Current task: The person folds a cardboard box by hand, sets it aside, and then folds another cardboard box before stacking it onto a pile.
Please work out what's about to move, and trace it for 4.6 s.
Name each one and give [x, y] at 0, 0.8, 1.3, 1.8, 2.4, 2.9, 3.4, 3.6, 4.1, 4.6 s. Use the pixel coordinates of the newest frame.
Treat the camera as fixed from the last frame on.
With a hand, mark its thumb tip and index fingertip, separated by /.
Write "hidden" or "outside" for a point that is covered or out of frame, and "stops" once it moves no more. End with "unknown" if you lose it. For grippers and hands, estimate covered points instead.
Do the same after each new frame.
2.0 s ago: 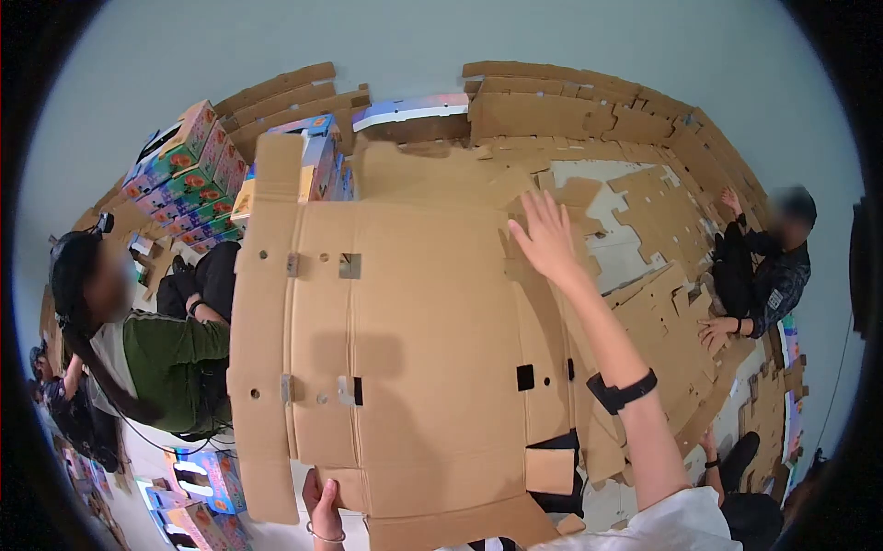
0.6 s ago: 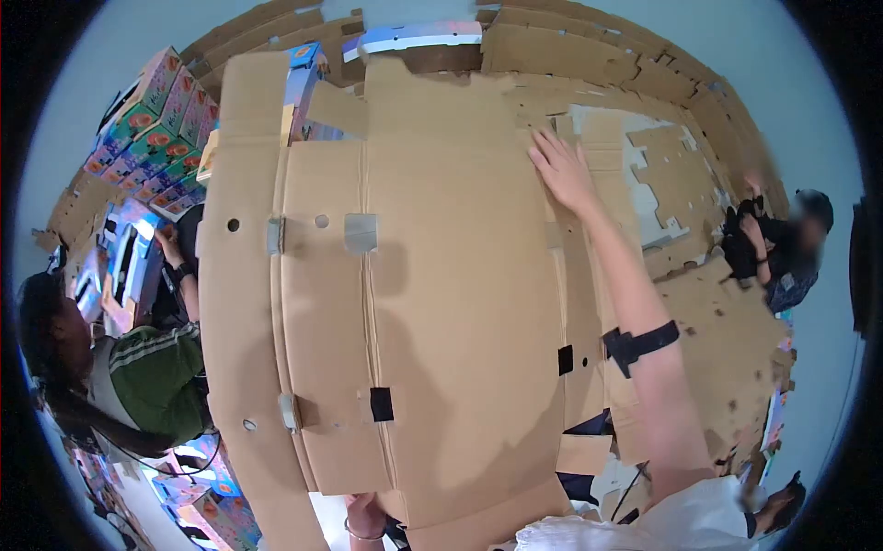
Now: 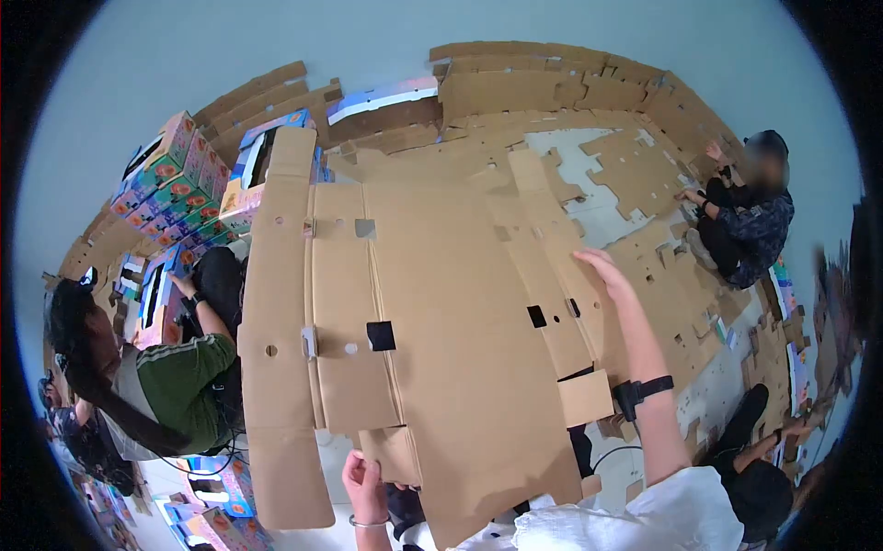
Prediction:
flattened brown die-cut cardboard box: [453, 324] [439, 311] [466, 299] [447, 297] [456, 301] [499, 271] [560, 274] [554, 274] [491, 268] [554, 193]
left hand: [372, 460]/[369, 462] [353, 501]/[357, 493] [348, 477]/[339, 462] [324, 461]/[341, 469] [412, 484]/[386, 449] [442, 416]/[426, 373] [453, 368]/[452, 333] [436, 369]/[428, 332] [315, 419]/[306, 411] [339, 202]/[327, 185]
right hand: [580, 251]/[583, 251] [577, 257]/[577, 253] [595, 284]/[591, 276] [586, 277]/[578, 275] [592, 283]/[584, 280] [625, 303]/[617, 303] [654, 326]/[644, 327] [642, 327]/[630, 327] [606, 303]/[596, 307] [657, 257]/[645, 260]

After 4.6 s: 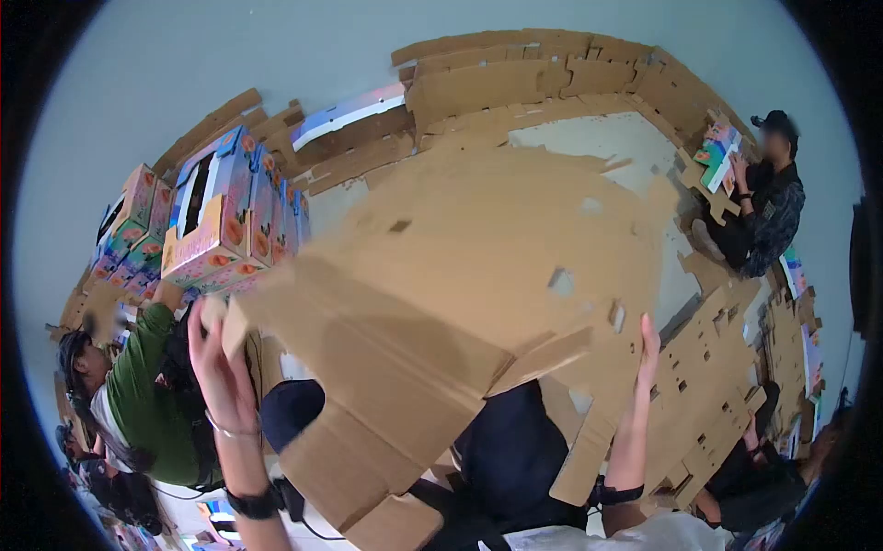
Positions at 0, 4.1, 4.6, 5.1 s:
flattened brown die-cut cardboard box: [469, 269] [441, 206] stops
left hand: [210, 324]/[205, 297] [276, 363]/[287, 355] [279, 409]/[276, 389] [207, 292]/[201, 275]
right hand: [641, 316]/[626, 315] [460, 351]/[460, 351] [449, 359]/[449, 357] [370, 356]/[354, 343]

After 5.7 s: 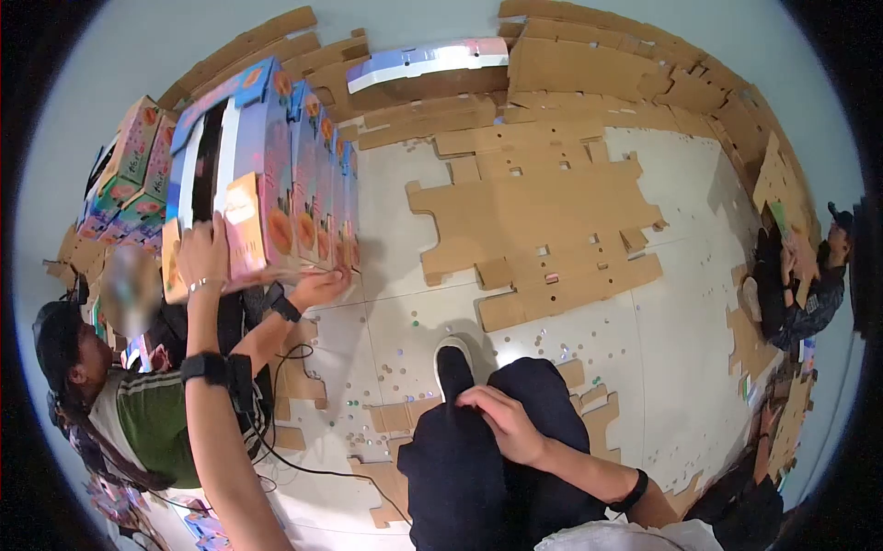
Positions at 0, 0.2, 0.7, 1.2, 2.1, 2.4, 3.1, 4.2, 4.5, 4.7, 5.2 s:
blue and pink peach-print cardboard box: [228, 179] [236, 230] [406, 522] outside [510, 535] [523, 533] outside [526, 545] [529, 524] [533, 525] [507, 528]
left hand: [219, 218]/[207, 230] [198, 298]/[207, 321] outside outside outside outside outside outside outside outside outside
right hand: [483, 415]/[463, 402] [482, 405]/[466, 396] [557, 519]/[550, 511] outside/[675, 511] [689, 535]/[714, 537] outside [424, 536]/outside [516, 504]/[510, 461] outside outside [621, 547]/[625, 548]

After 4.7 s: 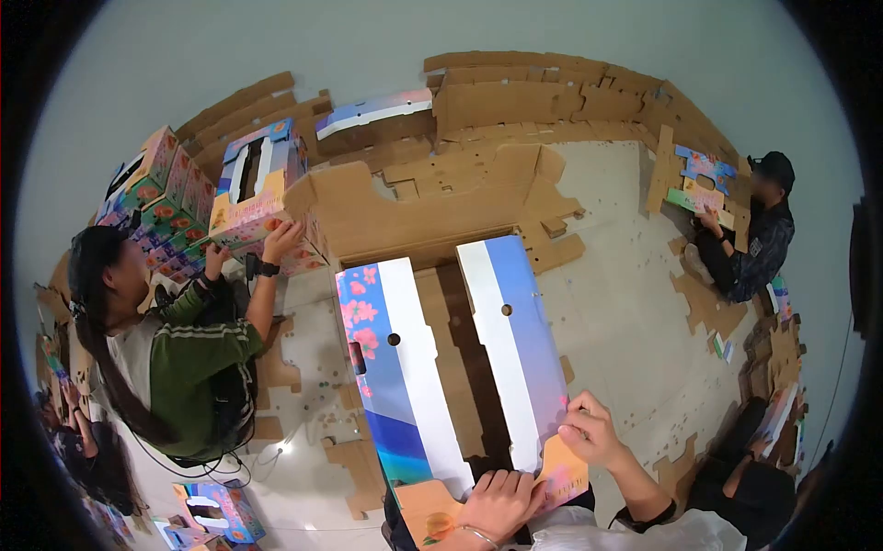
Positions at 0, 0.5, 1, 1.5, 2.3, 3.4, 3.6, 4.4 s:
blue and pink peach-print cardboard box: [459, 365] [433, 356] [441, 353] [436, 354] [444, 373] [427, 343] [427, 347] [450, 338]
left hand: [544, 484]/[521, 490] [545, 462]/[528, 469] [373, 449]/[333, 415] [393, 435]/[360, 401] [389, 434]/[362, 402] [350, 380]/[336, 356] stops
right hand: [565, 423]/[565, 430] [550, 378]/[561, 386] [424, 511]/[412, 479] [389, 495]/[422, 482] [541, 518]/[527, 505] [574, 470]/[561, 455] [589, 430]/[574, 438] [593, 297]/[587, 280]

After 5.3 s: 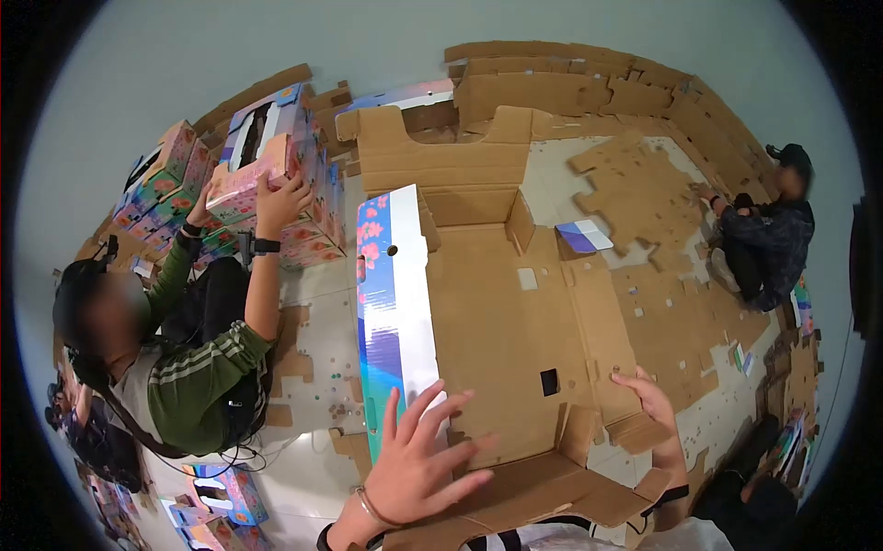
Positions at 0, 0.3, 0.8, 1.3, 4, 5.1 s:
blue and pink peach-print cardboard box: [490, 331] [464, 339] [473, 344] [498, 290] [482, 190] [482, 190]
left hand: [477, 475]/[476, 441] [346, 474]/[334, 466] [327, 508]/[302, 465] [304, 405]/[302, 374] [384, 434]/[392, 414] [449, 292]/[443, 296]
right hand: [624, 380]/[618, 365] [617, 370]/[612, 365] [619, 371]/[609, 370] [643, 367]/[636, 360] [490, 377]/[494, 372] [565, 283]/[563, 268]

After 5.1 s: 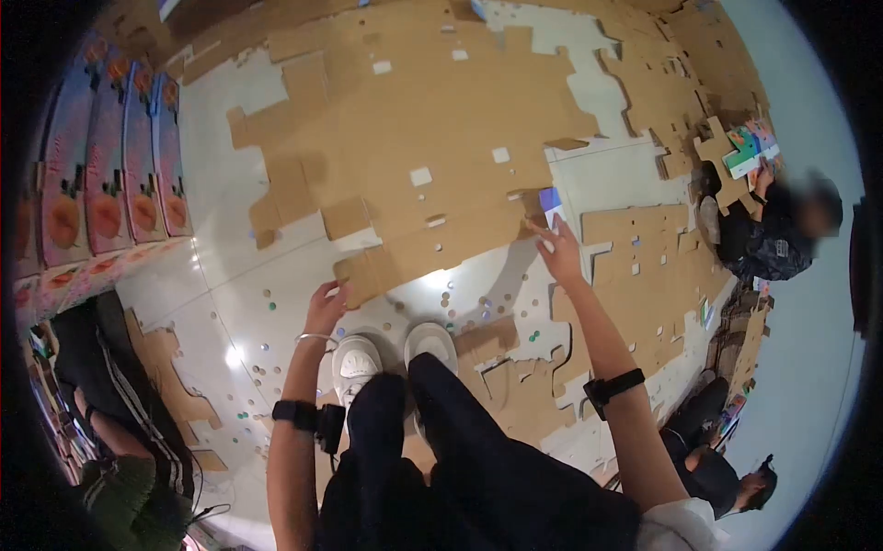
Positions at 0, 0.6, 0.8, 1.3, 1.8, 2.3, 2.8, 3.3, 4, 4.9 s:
blue and pink peach-print cardboard box: [428, 131] [368, 185] [375, 188] [356, 181] [385, 193] [403, 134] [418, 116] stops
left hand: [347, 286]/[339, 281] [266, 366]/[276, 366] [286, 374]/[292, 375] [294, 387]/[300, 391] [297, 393]/[305, 396] [319, 312]/[320, 311] [304, 376]/[287, 347] [211, 511]/[204, 482] unknown
right hand: [541, 246]/[539, 221] [570, 266]/[570, 259] [569, 198]/[577, 172] [378, 122]/[361, 96] [533, 141]/[555, 128] [526, 203]/[533, 172] [471, 260]/[482, 221] unknown

